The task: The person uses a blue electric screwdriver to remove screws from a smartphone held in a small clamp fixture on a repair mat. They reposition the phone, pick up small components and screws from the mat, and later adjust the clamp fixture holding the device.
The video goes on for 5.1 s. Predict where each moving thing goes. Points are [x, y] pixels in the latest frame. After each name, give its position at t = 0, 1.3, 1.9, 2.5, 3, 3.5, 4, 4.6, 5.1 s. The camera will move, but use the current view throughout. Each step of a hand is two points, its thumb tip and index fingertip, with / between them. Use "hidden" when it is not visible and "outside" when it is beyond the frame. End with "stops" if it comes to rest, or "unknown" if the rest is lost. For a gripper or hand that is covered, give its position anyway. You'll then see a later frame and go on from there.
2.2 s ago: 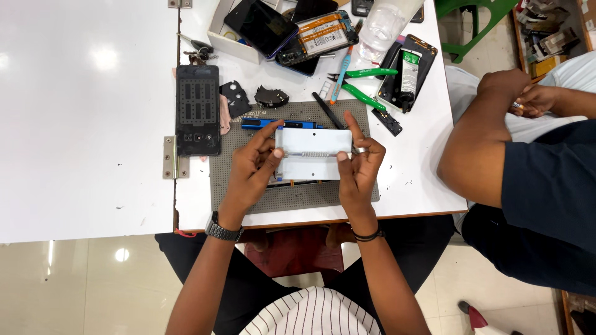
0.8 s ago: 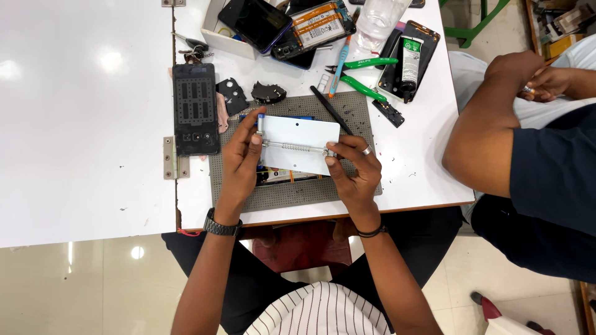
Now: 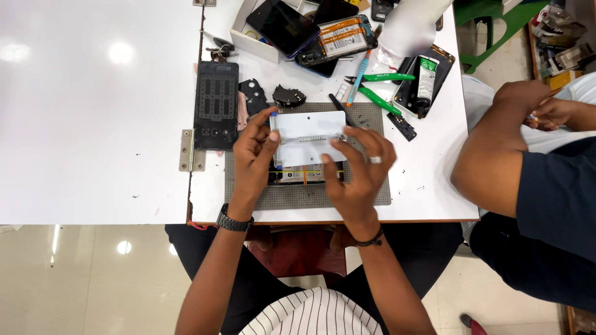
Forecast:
left hand: [281, 125]/[277, 101] [288, 135]/[284, 105] [280, 121]/[275, 96] [273, 114]/[276, 108] [287, 134]/[278, 104] [309, 174]/[281, 112] [311, 176]/[279, 121] [310, 174]/[282, 122] [314, 183]/[276, 122]
right hand: [320, 153]/[335, 140] [322, 138]/[347, 138] [310, 143]/[334, 125] [321, 153]/[334, 126] [322, 145]/[335, 123] [331, 143]/[347, 127] [330, 144]/[348, 130] [328, 146]/[344, 134] [324, 146]/[336, 131]

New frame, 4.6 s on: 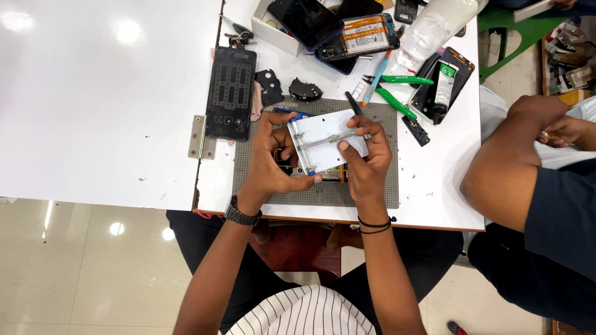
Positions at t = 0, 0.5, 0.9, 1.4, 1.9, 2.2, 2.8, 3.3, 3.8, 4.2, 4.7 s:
white metal clamp fixture: [328, 141] [321, 144] [324, 142] [324, 144] [329, 142] [329, 143] [330, 145] [332, 145] [333, 145] [333, 144] [342, 143]
left hand: [322, 172]/[298, 116] [326, 182]/[293, 116] [328, 177]/[298, 110] [327, 178]/[298, 111] [329, 183]/[305, 113] [332, 187]/[304, 113] [314, 163]/[304, 120] [315, 162]/[304, 122] [316, 162]/[303, 123] [316, 167]/[303, 114] [319, 177]/[310, 131]
right hand: [340, 144]/[358, 134] [337, 145]/[350, 131] [335, 145]/[344, 134] [335, 145]/[346, 134] [345, 142]/[361, 132] [344, 143]/[362, 133] [346, 144]/[366, 137] [347, 145]/[367, 137] [347, 145]/[367, 139] [347, 145]/[367, 140] [353, 146]/[374, 150]

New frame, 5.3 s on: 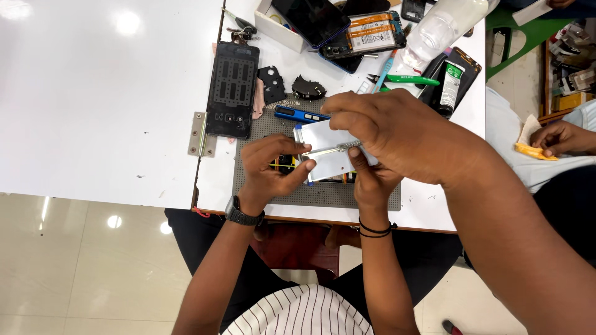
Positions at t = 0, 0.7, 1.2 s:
white metal clamp fixture: [335, 149] [383, 147] [512, 83]
left hand: [315, 162]/[307, 147] [333, 177]/[328, 147] [328, 162]/[321, 154]
right hand: [353, 149]/[372, 133] [387, 151]/[414, 143] [380, 143]/[422, 126]

